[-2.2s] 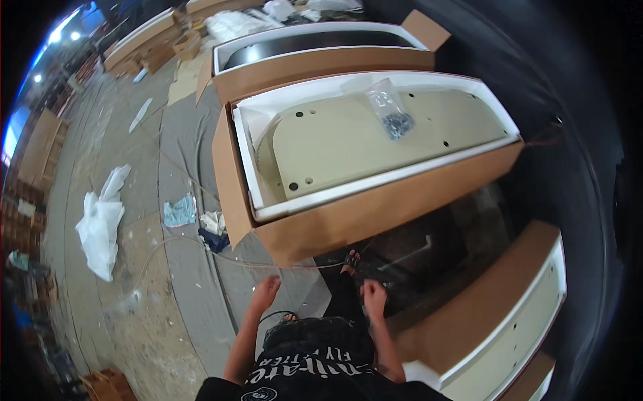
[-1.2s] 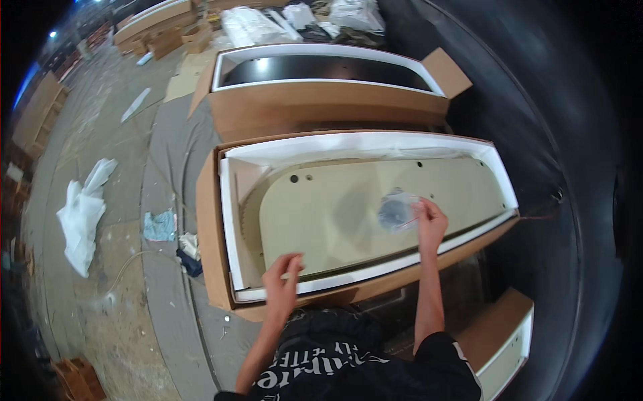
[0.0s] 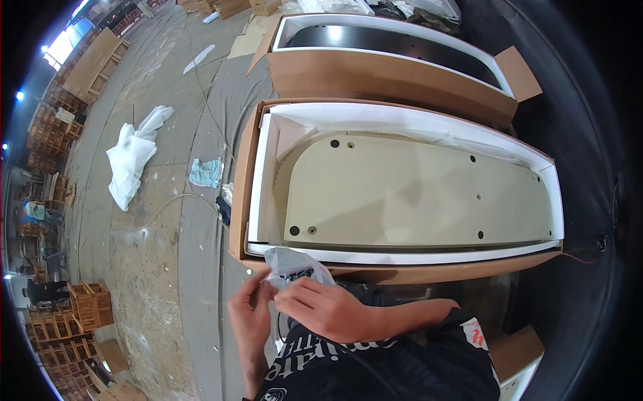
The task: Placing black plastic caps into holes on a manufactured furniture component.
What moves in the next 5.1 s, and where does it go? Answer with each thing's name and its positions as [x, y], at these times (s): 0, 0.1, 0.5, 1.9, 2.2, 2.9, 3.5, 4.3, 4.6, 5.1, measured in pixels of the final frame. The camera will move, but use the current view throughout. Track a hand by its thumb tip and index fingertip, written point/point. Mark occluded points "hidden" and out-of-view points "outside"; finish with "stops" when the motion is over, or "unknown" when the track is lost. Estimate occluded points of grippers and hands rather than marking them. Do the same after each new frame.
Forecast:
clear plastic bag of black caps: [295, 271] [287, 285] [301, 272] [295, 277] [289, 274] [286, 271] stops
black plastic cap: hidden hidden hidden [324, 223] [315, 229] stops
left hand: [265, 284]/[263, 267] [269, 285]/[275, 275] [291, 294]/[296, 284] [255, 262]/[256, 254] [245, 255]/[248, 246] [242, 249]/[245, 242] [245, 243]/[249, 236] [245, 239]/[250, 232] stops
right hand: [298, 302]/[290, 296] [291, 293]/[288, 290] [298, 316]/[288, 304] [324, 226]/[322, 219] [321, 232]/[318, 225] [318, 235]/[320, 232] [313, 233]/[320, 228] [316, 238]/[320, 231] [313, 235]/[321, 228] [312, 238]/[315, 229]

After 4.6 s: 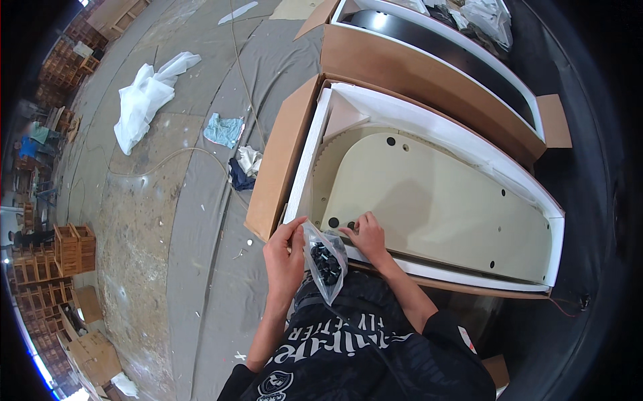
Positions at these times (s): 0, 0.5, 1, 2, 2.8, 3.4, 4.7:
clear plastic bag of black caps: [325, 264] [325, 262] [326, 261] [327, 259] [327, 256] [328, 258] [326, 221]
left hand: [299, 228]/[303, 220] [298, 228]/[302, 220] [300, 226]/[304, 218] [301, 225]/[305, 217] [308, 223]/[309, 215] [313, 219]/[313, 212] [290, 210]/[296, 207]

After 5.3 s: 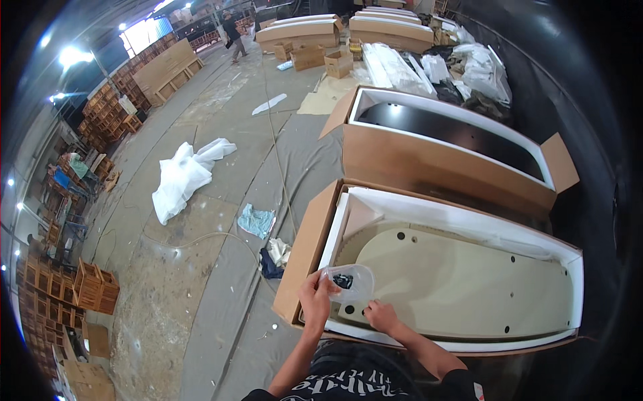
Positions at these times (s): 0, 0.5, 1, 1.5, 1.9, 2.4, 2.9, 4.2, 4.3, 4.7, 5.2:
left hand: [325, 275]/[330, 271] [319, 286]/[322, 280] [316, 287]/[320, 281] [315, 286]/[320, 282] [317, 288]/[319, 281] [317, 288]/[320, 282] [317, 290]/[320, 284] [325, 286]/[319, 280] [327, 287]/[321, 280] [339, 287]/[339, 276] [343, 291]/[340, 281]
right hand: [366, 315]/[370, 314] [364, 313]/[370, 312] [364, 312]/[369, 313] [366, 312]/[370, 312] [366, 313]/[370, 313] [365, 315]/[368, 314] [368, 313]/[371, 313] [372, 300]/[374, 297] [368, 304]/[369, 301] [332, 298]/[330, 298] [333, 301]/[333, 300]

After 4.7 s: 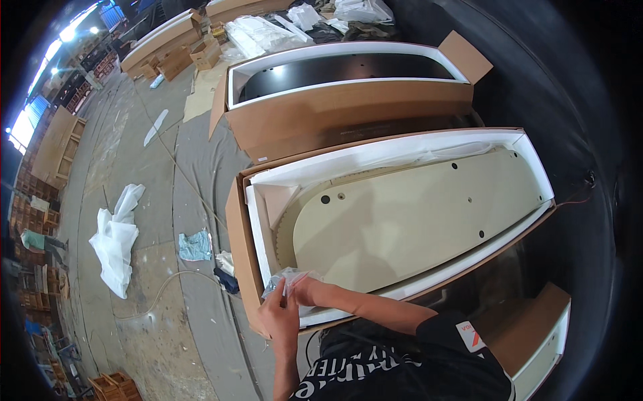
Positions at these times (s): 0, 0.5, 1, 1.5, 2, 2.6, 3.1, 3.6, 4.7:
clear plastic bag of black caps: [290, 284] [303, 289] [365, 300] [373, 295] [345, 304] [337, 302] [337, 303] [334, 303] [328, 303]
black plastic cap: hidden hidden [359, 273] [349, 197] [339, 196] [340, 195] [340, 196] hidden hidden
left hand: [287, 290]/[280, 279] [292, 293]/[284, 285] [306, 293]/[300, 286] [325, 300]/[319, 295] [317, 326]/[315, 316] [299, 334]/[301, 312] [287, 309]/[294, 307] [287, 311]/[292, 309] [284, 311]/[283, 307]
right hand: [290, 298]/[289, 298] [293, 300]/[293, 298] [358, 278]/[352, 273] [348, 196]/[347, 194] [339, 196]/[339, 192] [339, 199]/[343, 194] [339, 195]/[343, 193] [338, 196]/[340, 194] [334, 200]/[335, 188]

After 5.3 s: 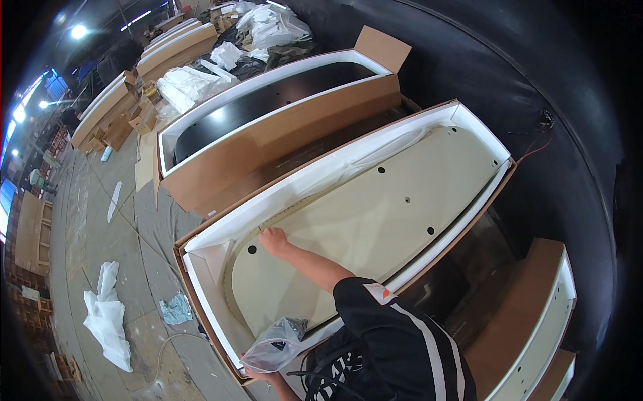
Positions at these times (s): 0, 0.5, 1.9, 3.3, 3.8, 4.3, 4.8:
left hand: [250, 357]/[245, 353] [253, 356]/[249, 353] [249, 353]/[257, 351] [249, 346]/[256, 347] [250, 345]/[257, 347] [252, 347]/[257, 348] [248, 348]/[257, 353]
right hand: [264, 241]/[265, 235] [265, 238]/[266, 235] [269, 239]/[275, 234] [272, 233]/[276, 227] [273, 232]/[279, 227] [274, 241]/[275, 234] [276, 244]/[273, 233]

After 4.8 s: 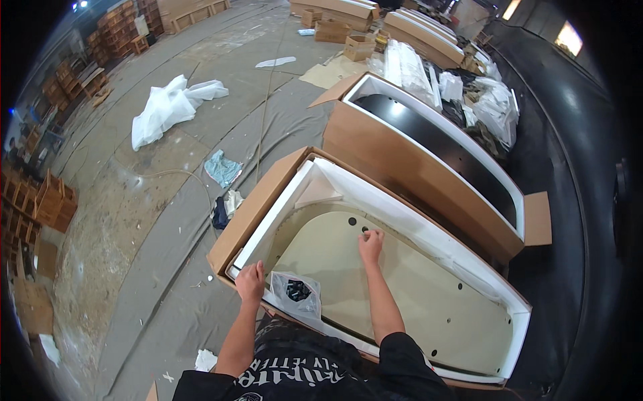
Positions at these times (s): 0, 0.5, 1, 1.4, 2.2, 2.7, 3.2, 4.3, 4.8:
clear plastic bag of black caps: [295, 295] [295, 295] [295, 295] [295, 295] [295, 295] [295, 295] [295, 295] [315, 286] [391, 346]
left hand: [260, 263]/[258, 273] [261, 263]/[258, 274] [261, 263]/[259, 273] [262, 263]/[260, 272] [264, 262]/[261, 272] [265, 262]/[263, 272] [265, 264]/[263, 272] [341, 308]/[341, 300] [398, 344]/[395, 341]
right hand: [361, 237]/[369, 229] [359, 236]/[368, 229] [358, 235]/[368, 227] [358, 235]/[366, 228] [368, 229]/[371, 228] [369, 229]/[374, 225] [368, 227]/[373, 223] [311, 308]/[308, 302] [366, 338]/[358, 334]

